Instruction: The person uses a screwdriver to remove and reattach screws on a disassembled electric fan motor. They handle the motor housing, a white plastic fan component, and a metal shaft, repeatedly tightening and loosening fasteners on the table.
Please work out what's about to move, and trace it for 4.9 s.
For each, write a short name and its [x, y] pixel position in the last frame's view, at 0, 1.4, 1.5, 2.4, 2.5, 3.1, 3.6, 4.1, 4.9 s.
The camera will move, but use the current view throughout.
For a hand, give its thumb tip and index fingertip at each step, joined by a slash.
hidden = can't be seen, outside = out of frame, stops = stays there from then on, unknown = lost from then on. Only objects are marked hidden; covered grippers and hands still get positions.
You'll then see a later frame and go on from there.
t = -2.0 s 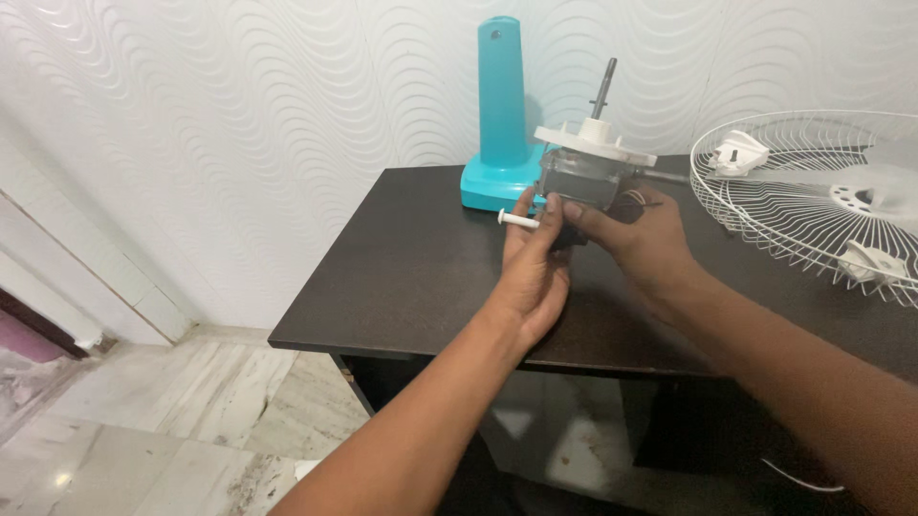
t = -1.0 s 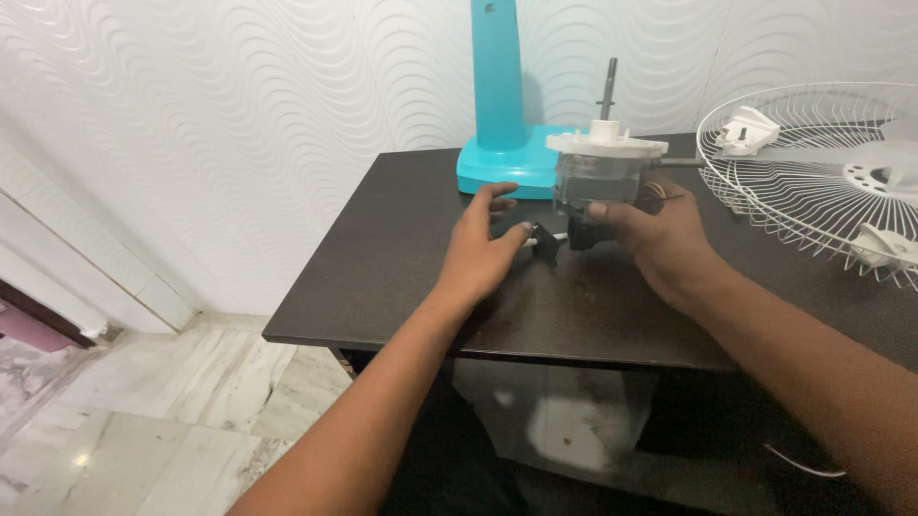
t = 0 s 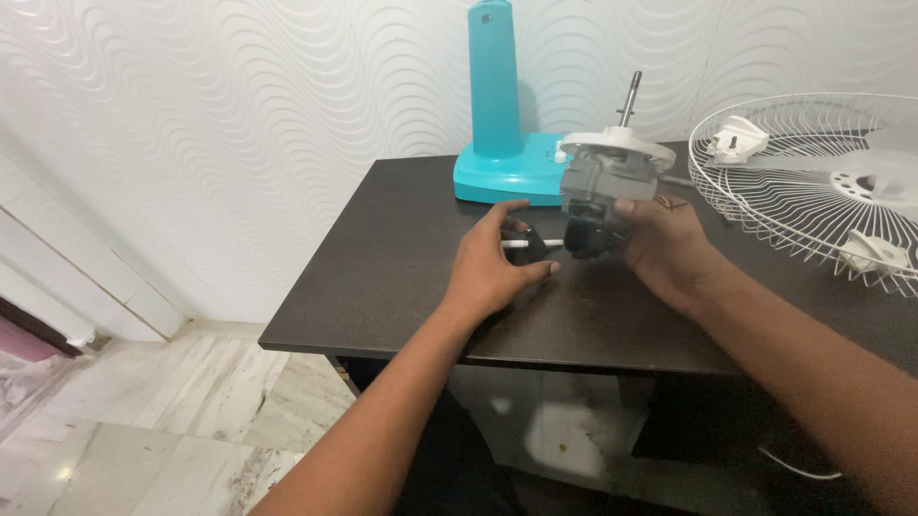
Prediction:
grey metal fan motor: [607, 188] [577, 202] [586, 206] [595, 214] [596, 218] [446, 186] [426, 211] [460, 225] [460, 215]
round white plastic motor cover: [617, 146] [608, 146] [623, 153] [671, 85] [708, 44] [827, 192] [838, 198] stops
left hand: [554, 272]/[523, 204] [605, 259]/[552, 152] [611, 271]/[567, 162] [630, 272]/[570, 164] [629, 279]/[569, 169] [487, 210]/[406, 161] [444, 199]/[418, 201] [403, 188]/[468, 189] [497, 269]/[465, 174]
right hand: [618, 209]/[597, 182] [627, 217]/[579, 113] [637, 229]/[581, 112] [667, 168]/[636, 37] [709, 127]/[673, 14] [787, 224]/[827, 167] [532, 265]/[523, 182] [461, 285]/[440, 176] [479, 267]/[467, 192]

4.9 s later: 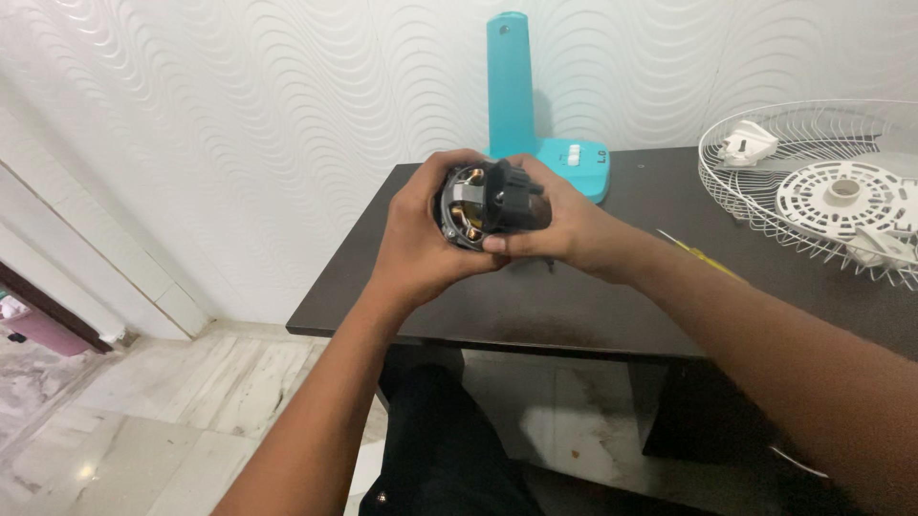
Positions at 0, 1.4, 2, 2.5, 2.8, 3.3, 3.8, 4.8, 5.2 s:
grey metal fan motor: [478, 204] [495, 221] [497, 208] [504, 219] stops
black gearbox lid with white pin: hidden [596, 208] [615, 170] [574, 208] [565, 214] [560, 217] [552, 226] [568, 229] [562, 234]
left hand: [511, 255]/[484, 165] [483, 233]/[510, 181] [524, 238]/[484, 173] [515, 249]/[512, 185] [515, 252]/[513, 188] [517, 251]/[514, 190] [505, 250]/[518, 196] [518, 256]/[513, 193] [516, 257]/[518, 195]
right hand: [494, 252]/[485, 184] [599, 192]/[592, 191] [622, 166]/[609, 157] [584, 196]/[578, 182] [570, 200]/[566, 187] [564, 198]/[561, 189] [557, 207]/[556, 196] [573, 214]/[567, 201] [562, 217]/[560, 207]

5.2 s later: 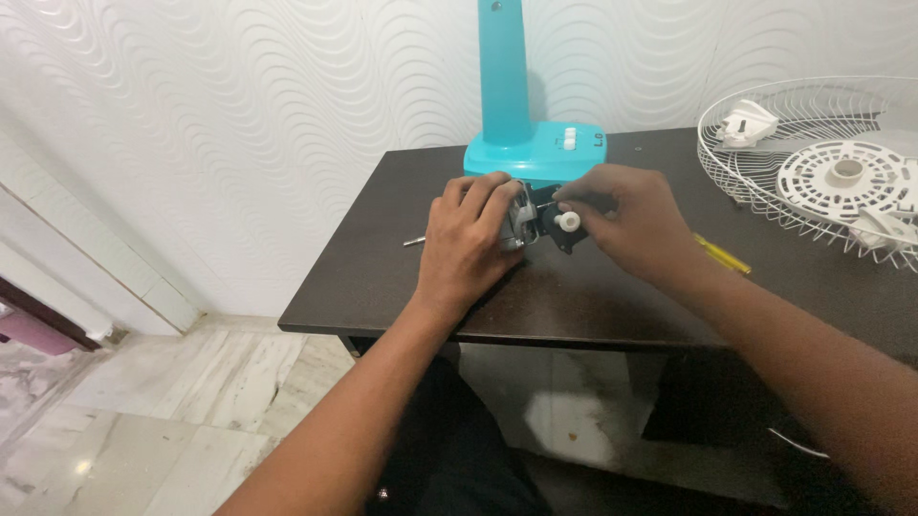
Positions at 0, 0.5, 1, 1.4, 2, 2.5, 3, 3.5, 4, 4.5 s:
black gearbox lid with white pin: [565, 224] [564, 225] [560, 219] [562, 221] [556, 215] [559, 214] [559, 212] [551, 204] stops
right hand: [564, 206]/[561, 196] [563, 207]/[564, 188] [561, 199]/[573, 227] [558, 205]/[570, 211] [565, 225]/[563, 206] [577, 208]/[575, 185] [569, 197]/[571, 177] [570, 203]/[570, 188] [573, 193]/[568, 180] [577, 197]/[570, 186]

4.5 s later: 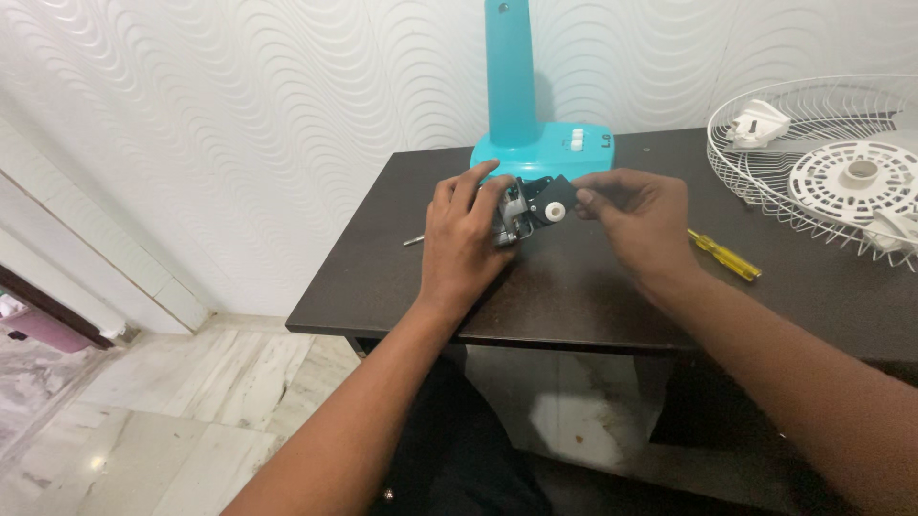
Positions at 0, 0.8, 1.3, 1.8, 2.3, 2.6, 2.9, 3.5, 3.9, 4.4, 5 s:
grey metal fan motor: [502, 212] [502, 210] [500, 207] [499, 207] [496, 207] [497, 208] [500, 209] [499, 207] [499, 205] [506, 201] [526, 186]
black gearbox lid with white pin: [554, 204] [553, 201] [549, 199] [548, 200] [542, 204] [544, 205] [546, 204] [552, 200] [583, 178] [600, 152] [588, 176]
left hand: [512, 242]/[509, 181] [510, 236]/[510, 178] [509, 239]/[507, 178] [506, 239]/[506, 176] [510, 238]/[500, 176] [507, 233]/[502, 175] [503, 235]/[503, 175] [505, 228]/[502, 173] [507, 233]/[504, 173] [502, 237]/[526, 175] [515, 242]/[555, 182]
right hand: [580, 196]/[574, 186] [579, 192]/[573, 180] [568, 189]/[561, 180] [564, 236]/[567, 167] [523, 246]/[547, 172] [531, 224]/[552, 181] [532, 224]/[551, 178] [544, 222]/[551, 181] [579, 205]/[574, 160] [610, 188]/[590, 145] [613, 201]/[579, 174]

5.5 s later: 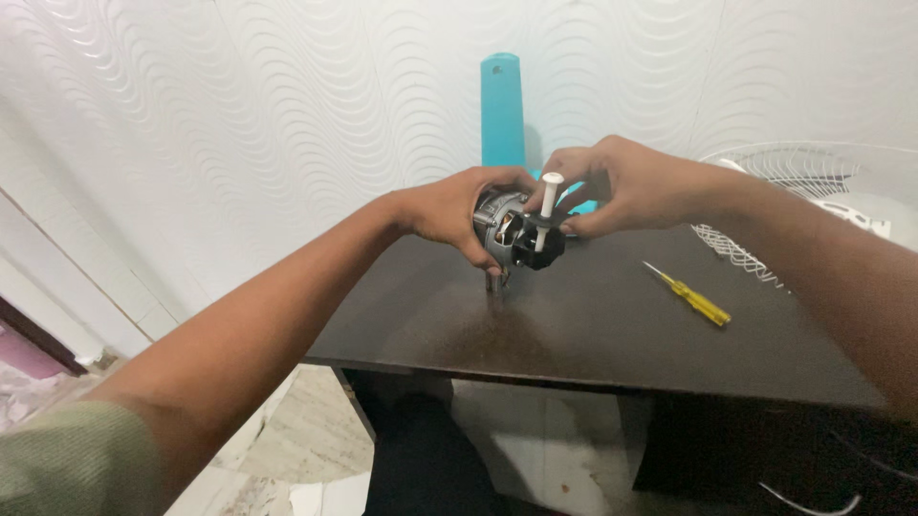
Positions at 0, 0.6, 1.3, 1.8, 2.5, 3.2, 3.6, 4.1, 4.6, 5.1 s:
grey metal fan motor: [505, 226] [499, 224] [498, 223] [496, 220] [500, 248] [492, 277] [495, 268] [504, 255] [501, 248] [491, 246]
black gearbox lid with white pin: [545, 216] [533, 220] [533, 224] [534, 212] [543, 214] [535, 240] [536, 238] [536, 232] [527, 228] [514, 224]
left hand: [491, 277]/[538, 204] [486, 276]/[540, 183] [486, 274]/[540, 179] [489, 267]/[536, 172] [506, 237]/[523, 204] [512, 244]/[513, 274] [519, 264]/[500, 245] [535, 258]/[519, 235] [528, 254]/[511, 227] [517, 252]/[498, 226]
right hand: [570, 235]/[524, 209] [561, 231]/[542, 217] [557, 233]/[542, 209] [529, 259]/[523, 225] [544, 271]/[527, 214] [534, 266]/[522, 240] [536, 261]/[524, 232] [536, 258]/[523, 229] [563, 250]/[551, 204] [632, 224]/[633, 217]

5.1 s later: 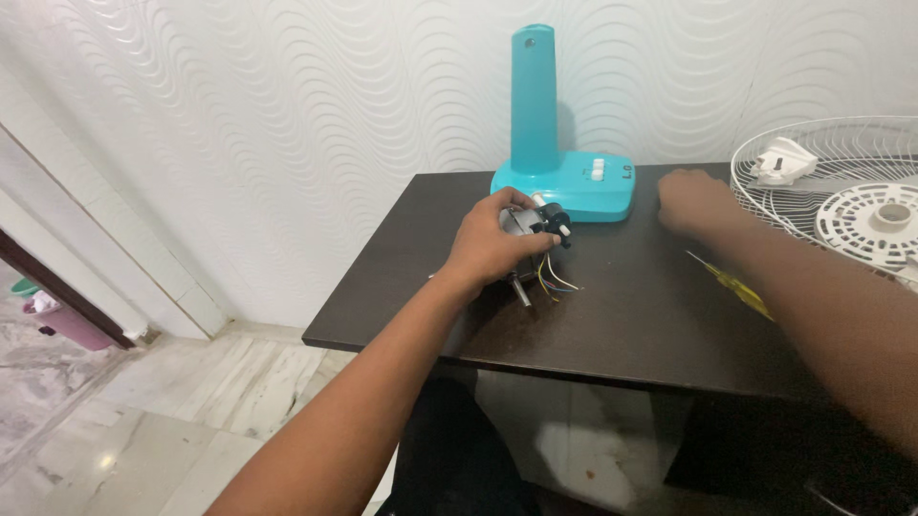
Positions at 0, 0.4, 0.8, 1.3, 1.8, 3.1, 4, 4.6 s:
black gearbox lid with white pin: [549, 214] [552, 212] [547, 213] [549, 214] [549, 213] [560, 232] stops
small metal screw: hidden hidden hidden [617, 269] [603, 379] [552, 221] stops
left hand: [553, 244]/[531, 214] [555, 241]/[533, 213] [548, 244]/[527, 215] [552, 244]/[527, 214] [552, 241]/[529, 213] [556, 264]/[544, 220] stops
right hand: [674, 210]/[674, 202] [669, 204]/[677, 190] [632, 251]/[622, 247] [622, 271]/[612, 262] [609, 403]/[610, 381] [564, 221]/[563, 214] stops

